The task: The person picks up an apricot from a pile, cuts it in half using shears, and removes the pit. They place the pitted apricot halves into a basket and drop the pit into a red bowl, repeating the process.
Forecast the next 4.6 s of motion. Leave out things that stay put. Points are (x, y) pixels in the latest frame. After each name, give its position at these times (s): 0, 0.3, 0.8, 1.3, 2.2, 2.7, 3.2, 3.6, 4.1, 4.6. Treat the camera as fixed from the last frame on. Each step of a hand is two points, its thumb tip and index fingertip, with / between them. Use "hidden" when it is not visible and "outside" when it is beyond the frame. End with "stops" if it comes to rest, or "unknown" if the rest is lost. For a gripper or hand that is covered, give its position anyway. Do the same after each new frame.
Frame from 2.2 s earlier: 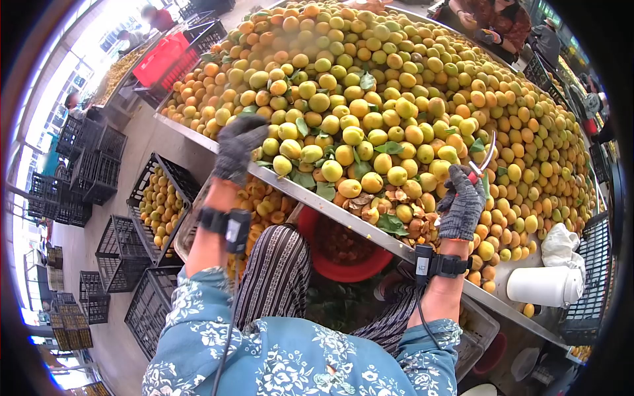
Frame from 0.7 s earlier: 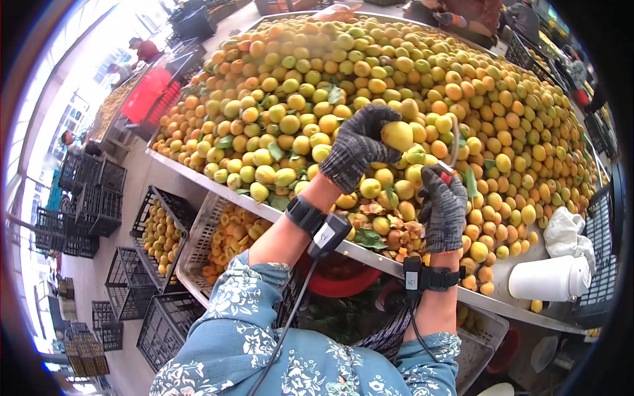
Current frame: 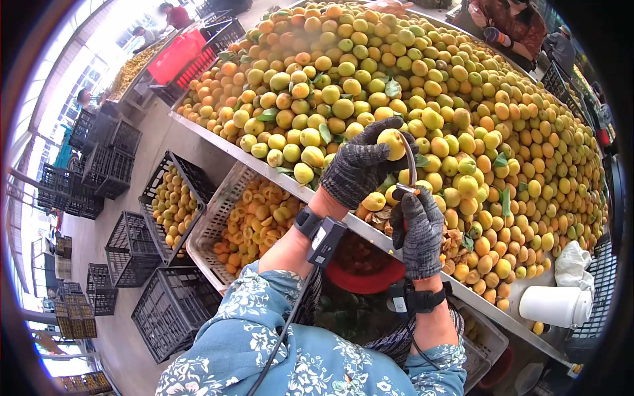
curved knife with red handle: (409, 188) (409, 186) (418, 181) (420, 180) (426, 190) (423, 192) (415, 197) (412, 193) (409, 189) (444, 197)
yellow apricot: (392, 144) (395, 146) (410, 159) (415, 161) (420, 172) (418, 172) (408, 165) (413, 169) (409, 168) (399, 154)
left hand: (386, 147)/(399, 122) (392, 147)/(406, 127) (416, 162)/(420, 151) (402, 148)/(421, 160) (424, 167)/(427, 160) (409, 160)/(418, 160) (404, 151)/(413, 160) (411, 156)/(417, 158) (404, 154)/(414, 171) (394, 138)/(404, 152)
right hand: (408, 193)/(398, 194) (408, 191)/(398, 192) (414, 186)/(407, 188) (412, 186)/(406, 185) (420, 196)/(411, 194) (416, 196)/(412, 188) (406, 210)/(404, 200) (410, 200)/(417, 184) (394, 206)/(394, 199) (428, 202)/(429, 196)

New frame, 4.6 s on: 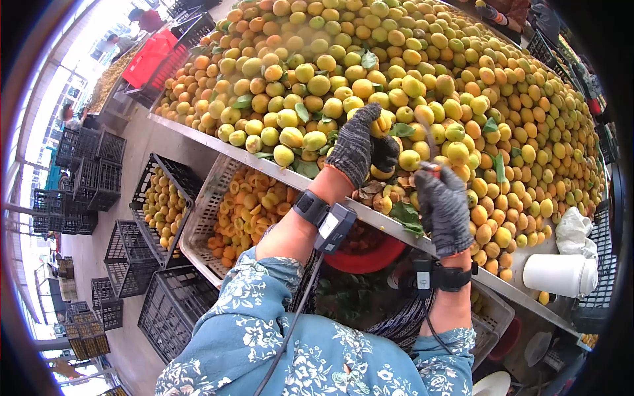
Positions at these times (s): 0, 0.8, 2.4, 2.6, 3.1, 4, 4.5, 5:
curved knife with red handle: (432, 165) (465, 154) (474, 151) (489, 160) (471, 152) (528, 172) (515, 167) (500, 159)
yellow apricot: (379, 124) (421, 171) (434, 161) (436, 170) (425, 177) (442, 201) (436, 205) (430, 205)
left hand: (372, 108)/(385, 122) (431, 155)/(439, 163) (433, 188)/(432, 171) (424, 156)/(437, 160) (421, 153)/(431, 172) (450, 223)/(455, 198) (437, 228)/(452, 201) (430, 230)/(444, 206)
right hand: (416, 171)/(416, 165) (430, 170)/(429, 152) (446, 153)/(446, 147) (469, 159)/(462, 147) (452, 159)/(447, 150) (507, 162)/(497, 154) (492, 168)/(481, 152) (485, 158)/(471, 153)

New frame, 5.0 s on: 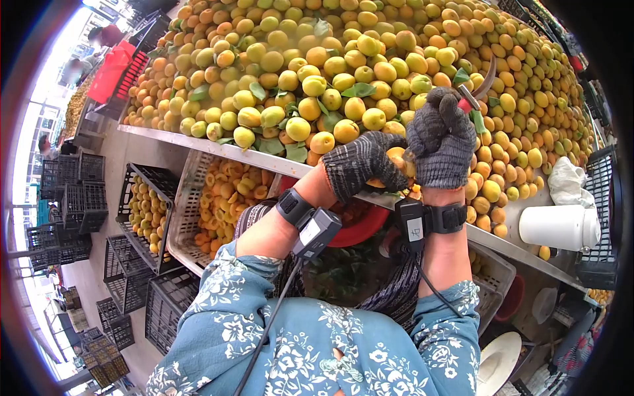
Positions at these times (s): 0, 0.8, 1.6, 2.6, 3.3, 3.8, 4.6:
curved knife with red handle: (470, 99) (479, 100) (446, 110) (347, 162) (353, 147) (355, 138) (373, 126)
yellow apricot: (398, 160) (392, 146) (375, 122) (257, 102) hidden hidden hidden
left hand: (403, 188)/(415, 160) (392, 166)/(399, 134) (377, 131)/(380, 104) (236, 79)/(261, 80) (186, 175)/(185, 167) (250, 122)/(253, 99) (268, 147)/(260, 120)
right hand: (451, 99)/(434, 97) (454, 98)/(444, 100) (421, 123)/(413, 118) (344, 184)/(343, 180) (336, 169)/(338, 165) (339, 156)/(340, 151) (355, 143)/(357, 139)

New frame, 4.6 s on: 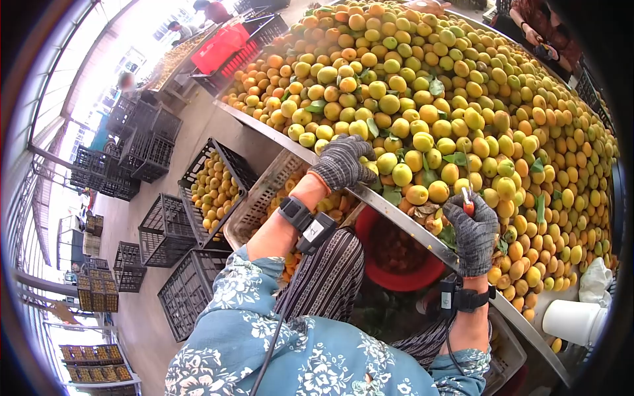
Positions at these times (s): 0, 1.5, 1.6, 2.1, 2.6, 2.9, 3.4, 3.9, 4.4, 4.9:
curved knife with red handle: (467, 197) (460, 200) (459, 202) (460, 199) (450, 201) (458, 197) stops
yellow apricot: (369, 166) (439, 160) (440, 160) (451, 174) (436, 157) (451, 168) (448, 171) (448, 168) (455, 175) (451, 173)
left hand: (372, 181)/(371, 155) (431, 153)/(449, 143) (431, 151)/(451, 143) (456, 176)/(458, 162) (431, 143)/(444, 150) (445, 163)/(451, 160) (444, 165)/(450, 158) (442, 156)/(447, 156) (452, 169)/(459, 163) (448, 164)/(452, 160)
right hand: (450, 206)/(451, 203) (466, 207)/(452, 205) (464, 208)/(449, 205) (460, 200)/(455, 205) (448, 204)/(441, 206) (453, 201)/(449, 199) (452, 202)/(448, 202) (452, 204)/(452, 201) (449, 211)/(453, 199) (456, 201)/(456, 193)

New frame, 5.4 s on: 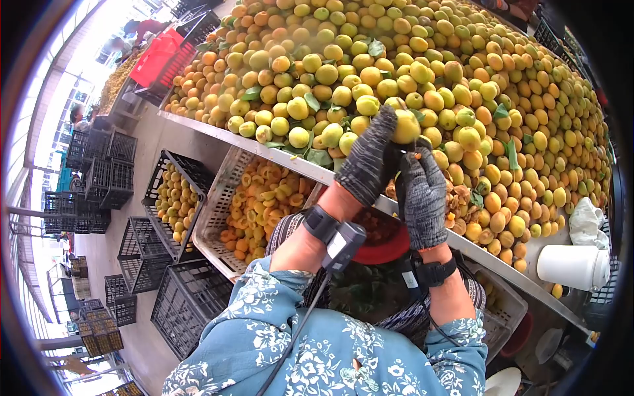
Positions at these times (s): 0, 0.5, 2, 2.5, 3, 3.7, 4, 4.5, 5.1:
curved knife with red handle: (415, 151) (415, 152) (418, 153) (413, 157) (405, 163) (418, 155) (422, 156) (415, 154) (407, 156)
yellow apricot: (403, 127) (401, 131) (404, 132) (404, 137) (390, 127) (403, 138) (408, 139) (404, 134) (400, 134)
left hand: (383, 110)/(400, 113) (406, 127)/(408, 123) (410, 121)/(412, 123) (405, 134)/(404, 122) (384, 106)/(400, 119) (400, 121)/(409, 122) (402, 124)/(409, 122) (390, 109)/(407, 120) (392, 118)/(404, 119)
right hand: (406, 156)/(400, 155) (401, 168)/(404, 157) (408, 168)/(404, 156) (406, 170)/(408, 159) (399, 170)/(399, 160) (408, 164)/(409, 151) (414, 167)/(415, 158) (404, 160)/(399, 157) (401, 162)/(409, 147)

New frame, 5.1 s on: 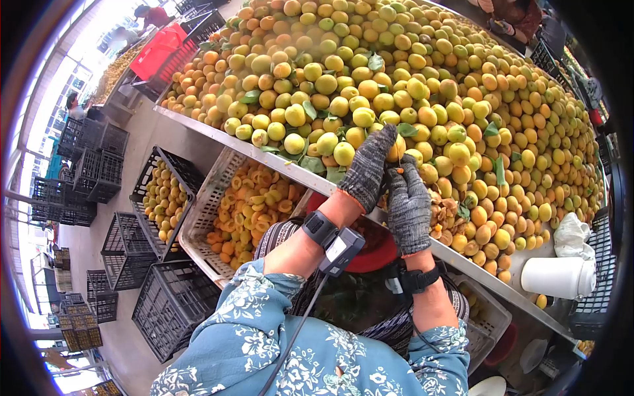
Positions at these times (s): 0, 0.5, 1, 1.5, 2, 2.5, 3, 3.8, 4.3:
curved knife with red handle: (399, 167) (412, 173) (410, 169) (408, 170) (411, 171) (406, 144) (403, 142) (416, 162) (410, 165)
yellow apricot: (394, 147) (400, 145) (397, 145) (395, 145) (398, 143) (401, 144) (402, 146) (410, 144) (395, 144)
left hand: (388, 131)/(399, 132) (411, 148)/(410, 135) (404, 146)/(409, 130) (410, 163)/(410, 137) (406, 156)/(415, 143) (419, 157)/(413, 132) (420, 156)/(404, 140) (401, 139)/(415, 139) (403, 162)/(405, 141)

